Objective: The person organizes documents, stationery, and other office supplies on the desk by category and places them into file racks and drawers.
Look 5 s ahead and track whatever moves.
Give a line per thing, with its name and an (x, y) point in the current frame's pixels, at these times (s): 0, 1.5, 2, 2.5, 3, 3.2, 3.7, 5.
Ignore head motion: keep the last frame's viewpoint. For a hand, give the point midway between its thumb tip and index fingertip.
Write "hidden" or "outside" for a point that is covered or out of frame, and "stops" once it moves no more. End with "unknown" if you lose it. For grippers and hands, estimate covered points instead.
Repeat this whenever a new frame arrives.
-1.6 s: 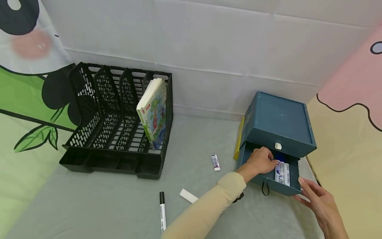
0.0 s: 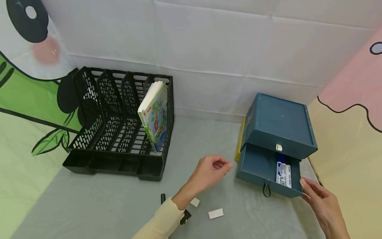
black-capped white marker: (163, 199) (163, 199) (163, 199) (166, 216) (174, 209) (179, 206) (193, 196) (245, 175)
left hand: (226, 166) (161, 194) (158, 201) (160, 202) (167, 192) (171, 188) (187, 177) (242, 158)

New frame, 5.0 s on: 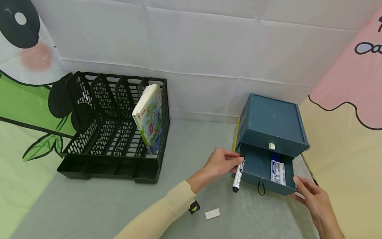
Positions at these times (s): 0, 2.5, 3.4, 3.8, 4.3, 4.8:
black-capped white marker: (239, 174) (270, 172) (268, 167) stops
left hand: (236, 158) (265, 163) (271, 140) (264, 133) (259, 132) (258, 132)
right hand: (285, 176) (285, 175) (288, 175) (287, 175) (292, 175) (270, 187)

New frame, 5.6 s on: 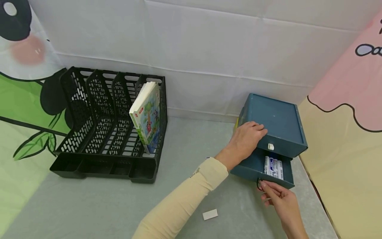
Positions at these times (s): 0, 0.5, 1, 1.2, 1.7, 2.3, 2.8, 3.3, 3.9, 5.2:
blue drawer with loop handle: (263, 169) (266, 160) (268, 155) stops
yellow drawer with loop handle: hidden (252, 164) (252, 164) (252, 164) (252, 164) (257, 164) (257, 170) (256, 176) (255, 181) (253, 182)
right hand: (255, 180) (255, 164) (255, 157) (257, 159) (252, 165) (249, 167) (249, 178) (248, 191) (248, 201) (247, 203)

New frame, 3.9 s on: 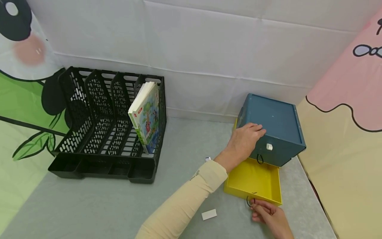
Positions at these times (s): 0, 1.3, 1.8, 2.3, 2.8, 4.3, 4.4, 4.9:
right hand: (247, 201) (245, 203) (258, 198) (275, 185) (272, 187) stops

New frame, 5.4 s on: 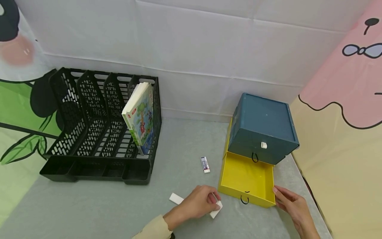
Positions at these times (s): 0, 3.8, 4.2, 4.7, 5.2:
small white eraser: (216, 209) (264, 196) stops
left hand: (214, 205) (259, 187) (253, 174) (239, 163) (220, 153)

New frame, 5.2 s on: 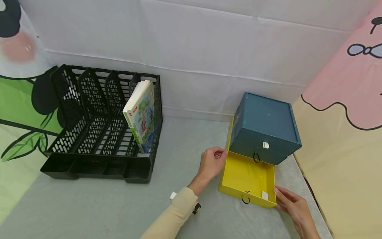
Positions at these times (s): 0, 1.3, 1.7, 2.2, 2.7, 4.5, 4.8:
eraser in blue printed sleeve: (206, 164) (206, 164) (207, 165) (212, 161) (228, 159) hidden hidden
left hand: (221, 152) (199, 160) (201, 160) (205, 155) (221, 153) unknown

